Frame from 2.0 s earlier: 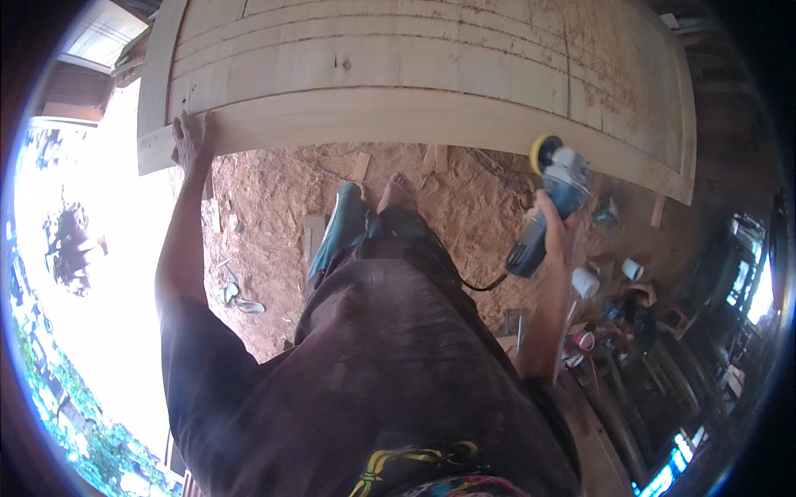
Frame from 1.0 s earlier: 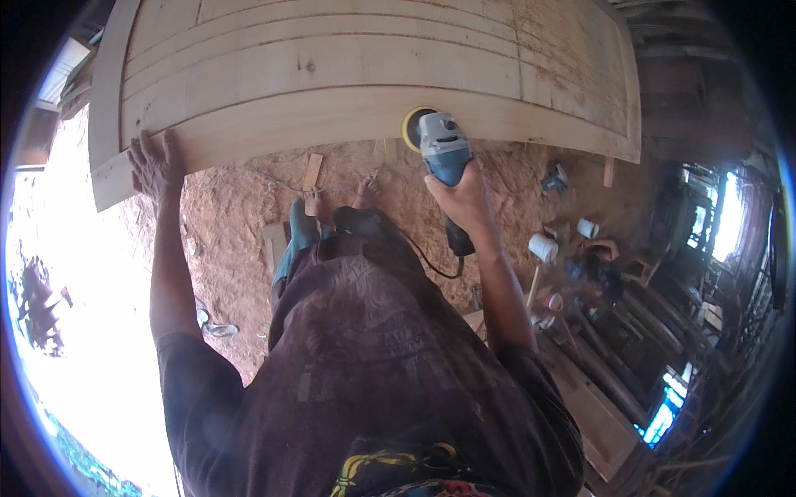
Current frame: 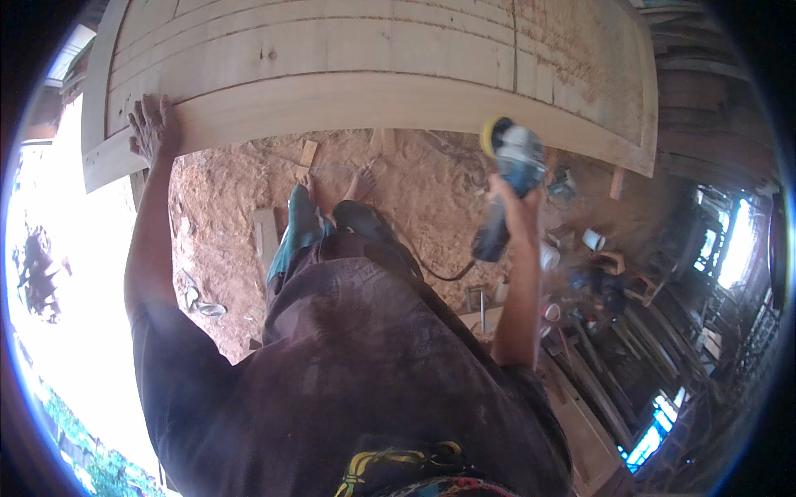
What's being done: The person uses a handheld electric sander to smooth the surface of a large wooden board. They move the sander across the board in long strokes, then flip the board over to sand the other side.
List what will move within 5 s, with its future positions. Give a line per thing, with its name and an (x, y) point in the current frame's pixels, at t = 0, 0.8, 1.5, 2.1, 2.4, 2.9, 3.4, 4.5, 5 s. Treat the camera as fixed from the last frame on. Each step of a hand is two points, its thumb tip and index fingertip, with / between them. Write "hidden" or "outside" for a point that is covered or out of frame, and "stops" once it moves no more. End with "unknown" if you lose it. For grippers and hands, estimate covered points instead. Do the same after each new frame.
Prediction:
blue and silver electric sander with yellow disc: (514, 178) (426, 151) (556, 172) (470, 155) (347, 138) (467, 161) (546, 169) (402, 128) (527, 153)
left hand: (170, 98)/(142, 97) (167, 99)/(142, 98) (154, 107)/(131, 105) (194, 86)/(163, 84) (200, 85)/(170, 81) (202, 86)/(170, 82) (188, 94)/(160, 91) (230, 77)/(196, 67) (217, 82)/(186, 76)
right hand: (494, 178)/(499, 176) (406, 160)/(435, 141) (538, 171)/(548, 167) (447, 170)/(461, 158) (343, 161)/(370, 134) (447, 171)/(474, 152) (529, 171)/(541, 167) (391, 144)/(417, 120) (510, 158)/(528, 143)

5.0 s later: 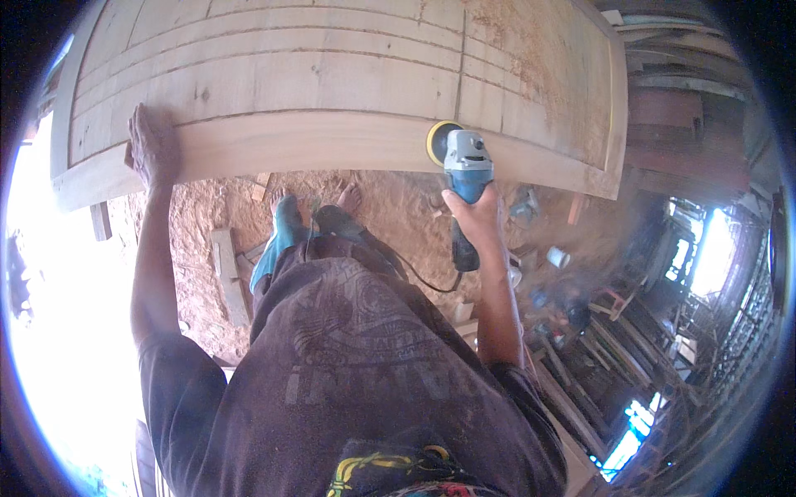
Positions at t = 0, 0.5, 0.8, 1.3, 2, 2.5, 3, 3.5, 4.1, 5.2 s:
blue and silver electric sander with yellow disc: (468, 185) (540, 200) (543, 215) (324, 150) (510, 181) (567, 197) (514, 220) (387, 185) (499, 211) (526, 206)
left hand: (164, 117)/(137, 109) (151, 120)/(132, 111) (168, 113)/(145, 101) (194, 106)/(163, 95) (178, 111)/(151, 103) (165, 114)/(138, 108) (200, 114)/(163, 105) (211, 112)/(170, 103) (201, 114)/(162, 106) (209, 115)/(166, 115)
right hand: (447, 192)/(471, 174) (527, 198)/(535, 193) (526, 202)/(529, 202) (324, 172)/(352, 150) (494, 187)/(513, 176) (558, 195)/(565, 192) (499, 221)/(504, 216) (379, 202)/(404, 178) (485, 217)/(499, 206) (509, 210)/(513, 207)

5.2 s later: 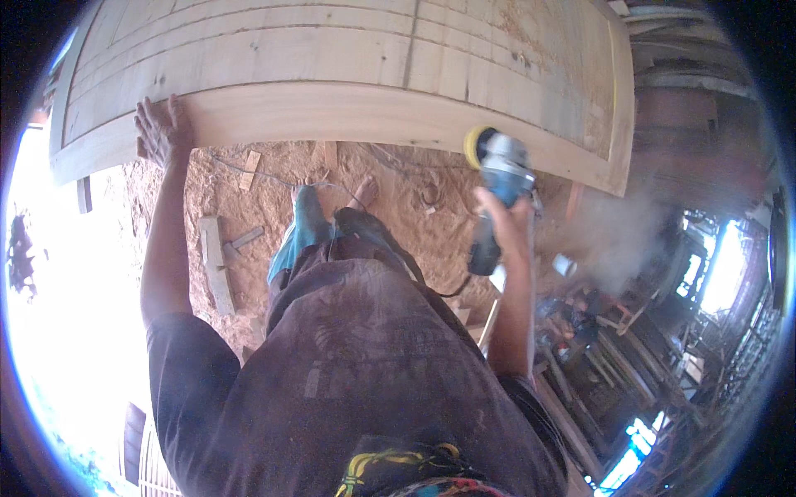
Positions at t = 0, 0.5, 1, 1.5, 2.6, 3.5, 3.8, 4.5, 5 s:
blue and silver electric sander with yellow disc: (502, 189) (368, 145) (495, 176) (553, 191) (424, 139) (579, 193) (568, 212) (425, 168) (527, 198)
left hand: (175, 96)/(142, 97) (183, 94)/(153, 93) (173, 101)/(147, 99) (164, 106)/(139, 105) (183, 95)/(151, 96) (183, 94)/(151, 90) (227, 79)/(190, 71) (241, 79)/(204, 68) (226, 82)/(191, 75)
right hand: (479, 192)/(487, 191) (347, 164)/(380, 136) (475, 180)/(494, 170) (538, 190)/(549, 184) (403, 152)/(431, 130) (567, 189)/(573, 186) (561, 204)/(559, 205) (413, 185)/(439, 166) (514, 202)/(531, 193)

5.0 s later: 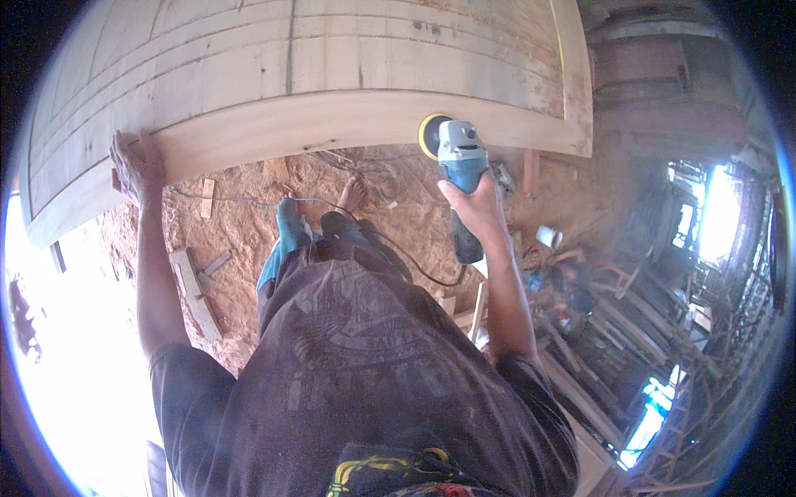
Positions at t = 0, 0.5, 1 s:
blue and silver electric sander with yellow disc: (463, 175) (537, 177) (455, 166)
left hand: (144, 133)/(116, 134) (131, 140)/(108, 141) (160, 119)/(128, 121)
right hand: (447, 184)/(468, 169) (523, 175)/(526, 175) (435, 177)/(445, 163)

